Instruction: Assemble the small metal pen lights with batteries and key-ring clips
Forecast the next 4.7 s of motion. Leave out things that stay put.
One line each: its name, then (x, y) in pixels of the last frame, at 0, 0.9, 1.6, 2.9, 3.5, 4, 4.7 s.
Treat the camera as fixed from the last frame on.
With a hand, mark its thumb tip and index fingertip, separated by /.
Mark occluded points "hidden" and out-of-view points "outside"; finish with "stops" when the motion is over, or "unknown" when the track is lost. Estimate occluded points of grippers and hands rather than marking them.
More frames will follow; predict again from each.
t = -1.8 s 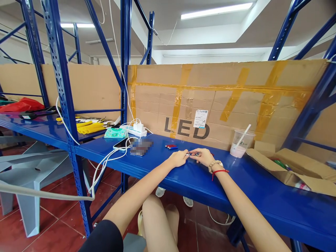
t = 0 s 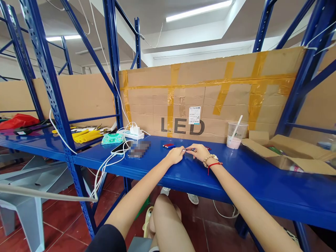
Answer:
right hand: (186, 151)/(185, 151) (186, 149)/(186, 149) (188, 149)/(189, 150) (186, 152)/(187, 152) (189, 146)/(190, 149) (192, 148)/(191, 145) (188, 147)/(188, 147)

